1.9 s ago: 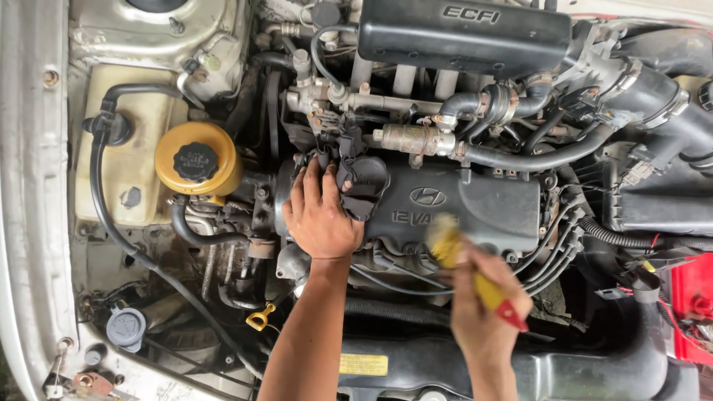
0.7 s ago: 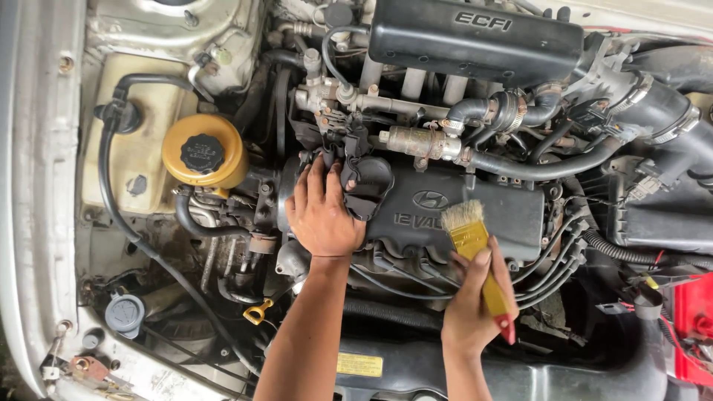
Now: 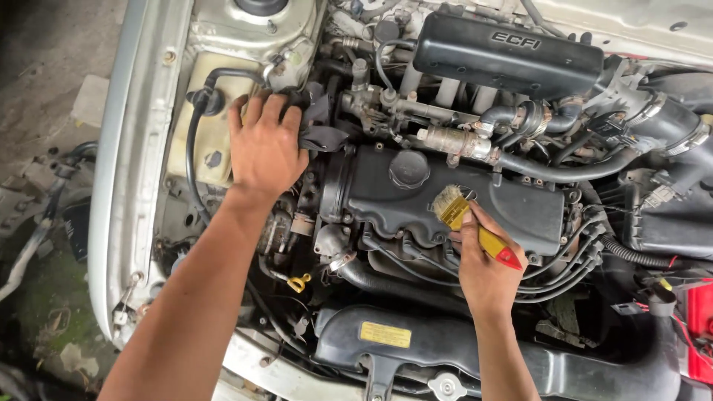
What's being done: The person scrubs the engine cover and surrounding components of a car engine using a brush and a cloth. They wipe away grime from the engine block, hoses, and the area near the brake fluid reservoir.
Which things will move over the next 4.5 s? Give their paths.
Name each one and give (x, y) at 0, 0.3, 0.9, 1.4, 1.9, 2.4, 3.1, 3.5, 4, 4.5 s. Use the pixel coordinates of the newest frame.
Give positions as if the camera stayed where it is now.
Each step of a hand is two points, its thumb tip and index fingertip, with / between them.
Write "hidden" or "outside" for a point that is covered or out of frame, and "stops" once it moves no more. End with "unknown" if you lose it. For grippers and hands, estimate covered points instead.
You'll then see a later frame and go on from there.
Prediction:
yellow paintbrush with red tip: (477, 228) (427, 189) (378, 159) (376, 178) (374, 202) (369, 216) (338, 207) (388, 119) (377, 116) (359, 125)
right hand: (467, 212)/(469, 202) (415, 174)/(418, 164) (365, 156)/(364, 150) (363, 172)/(363, 169) (369, 208)/(366, 190) (373, 216)/(355, 200) (339, 207)/(327, 194) (371, 127)/(365, 120) (363, 128)/(356, 119) (346, 135)/(336, 126)

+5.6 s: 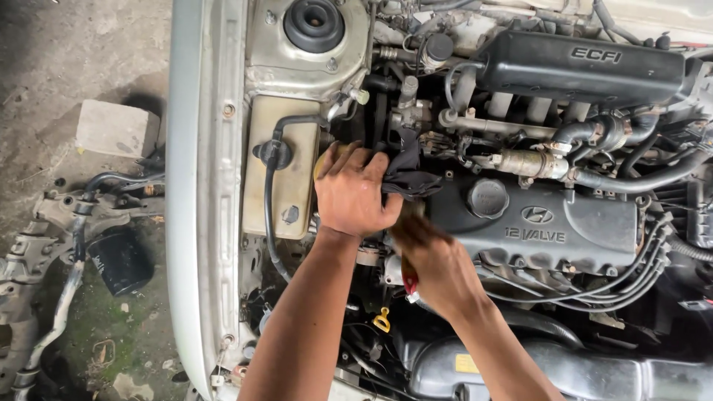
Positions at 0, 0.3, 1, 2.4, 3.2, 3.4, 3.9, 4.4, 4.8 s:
yellow paintbrush with red tip: (410, 247) (412, 222) (392, 238) (503, 208) (493, 233) (444, 253) (440, 285) (606, 239) (613, 217)
right hand: (409, 250)/(397, 242) (414, 231)/(408, 221) (375, 248)/(386, 262) (472, 208)/(471, 196) (491, 237)/(477, 219) (439, 256)/(427, 240) (441, 290)/(421, 263) (592, 226)/(606, 216) (594, 210)/(613, 198)

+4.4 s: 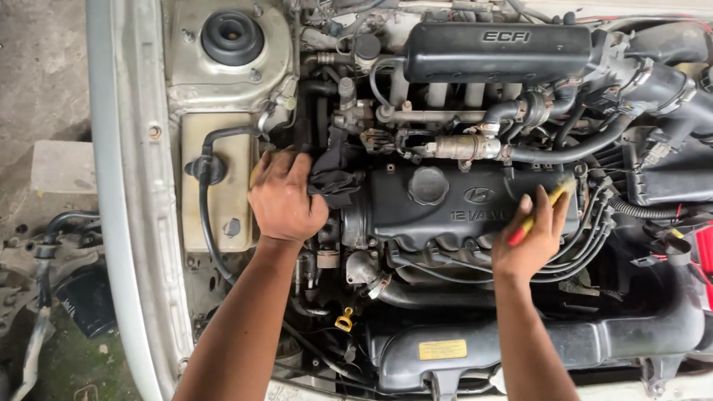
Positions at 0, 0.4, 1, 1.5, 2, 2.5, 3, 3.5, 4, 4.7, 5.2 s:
yellow paintbrush with red tip: (540, 213) (544, 191) (545, 192) (542, 192) (542, 192) (542, 192) (543, 192) (540, 193) (545, 194) stops
dark grey cloth: (332, 174) (329, 174) (391, 183) (376, 204) (353, 205) (364, 236) (364, 216) (360, 215) (357, 197) (364, 193) (368, 198)
left hand: (313, 192)/(309, 164) (316, 194)/(307, 170) (397, 222)/(391, 178) (373, 258)/(384, 208) (363, 246)/(350, 209) (385, 260)/(367, 226) (370, 252)/(358, 217) (379, 250)/(364, 219) (372, 232)/(355, 204) (379, 227)/(362, 195) (389, 232)/(368, 199)
right hand: (526, 202)/(537, 191) (526, 186)/(542, 173) (530, 188)/(536, 186) (528, 189)/(535, 186) (527, 212)/(534, 192) (527, 209)/(534, 190) (528, 188)/(536, 186) (527, 189)/(535, 186) (530, 187)/(538, 187) (535, 189)/(545, 186) (535, 189)/(546, 186)

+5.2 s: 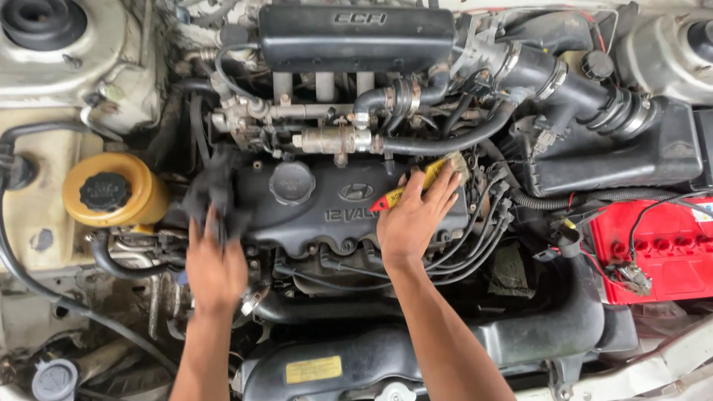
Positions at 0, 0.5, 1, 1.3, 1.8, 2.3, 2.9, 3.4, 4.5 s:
dark grey cloth: (212, 195) (214, 193) (216, 195) (216, 184) (219, 175) (218, 178) (241, 179) (244, 179) (283, 213)
left hand: (236, 233)/(218, 197) (230, 232)/(224, 204) (233, 227)/(218, 190) (233, 205)/(227, 175) (226, 194)/(221, 172) (226, 202)/(220, 177) (246, 223)/(240, 171) (250, 211)/(251, 158) (289, 234)/(275, 211)
right hand: (405, 179)/(416, 175) (403, 179)/(415, 179) (403, 180)/(415, 177) (403, 180)/(414, 179) (404, 178)/(413, 175) (402, 180)/(414, 180) (402, 180)/(413, 178) (410, 200)/(409, 181) (403, 179)/(412, 178)

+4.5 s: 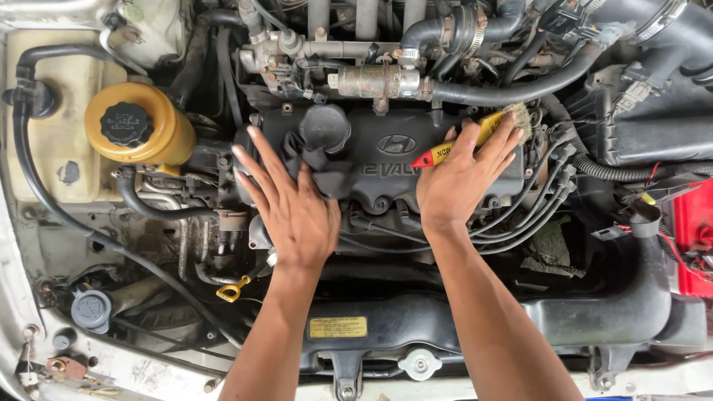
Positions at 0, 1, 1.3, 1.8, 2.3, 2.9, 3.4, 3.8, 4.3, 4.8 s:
yellow paintbrush with red tip: (469, 138) (469, 137) (467, 138) (469, 138) (474, 149) (545, 171) (573, 207) (564, 205) (550, 201) (550, 197)
dark grey cloth: (315, 165) (338, 98) (329, 98) (354, 142) (391, 148) (473, 153) (480, 167) (463, 182) (484, 163) (425, 159)
left hand: (322, 188)/(307, 162) (352, 143)/(332, 80) (360, 144)/(330, 86) (379, 178)/(376, 131) (406, 186)/(416, 141) (485, 190)/(512, 154) (508, 212)/(537, 180) (486, 226)/(494, 203) (507, 197)/(516, 156) (481, 194)/(466, 169)
right hand: (454, 133)/(465, 133) (456, 161)/(460, 139) (449, 135)/(463, 132) (452, 133)/(465, 137) (455, 133)/(465, 127) (534, 157)/(536, 139) (571, 194)/(574, 175) (550, 191)/(563, 171) (533, 191)/(548, 175) (530, 190)/(544, 172)

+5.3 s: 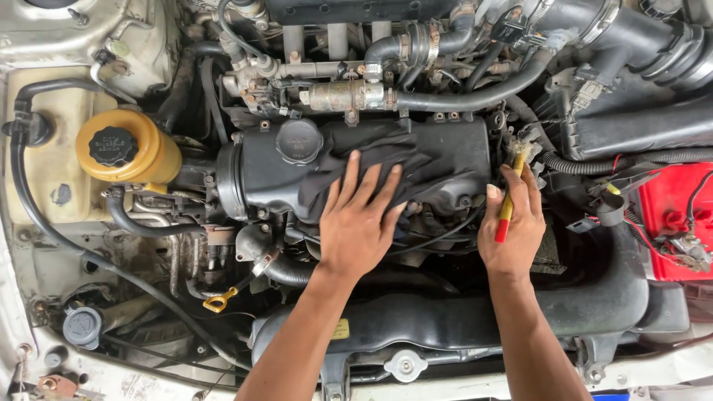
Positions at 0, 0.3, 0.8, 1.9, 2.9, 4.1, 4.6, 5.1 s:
yellow paintbrush with red tip: (513, 188) (512, 189) (514, 190) (512, 191) (444, 153) (429, 153) (430, 153) (338, 203)
dark grey cloth: (373, 170) (424, 154) (453, 150) (407, 158) (364, 163) (228, 167) (237, 155) (219, 149)
left hand: (400, 202)/(399, 169) (453, 175)/(461, 148) (479, 182)/(498, 166) (433, 183)/(442, 157) (386, 189)/(387, 164) (263, 173)/(243, 145) (263, 144)/(243, 122) (245, 164)/(237, 139)
right hand: (492, 184)/(502, 168) (492, 183)/(502, 166) (492, 183)/(507, 166) (489, 187)/(504, 168) (423, 151)/(426, 130) (407, 152)/(412, 146) (409, 150)/(412, 144) (321, 198)/(327, 187)

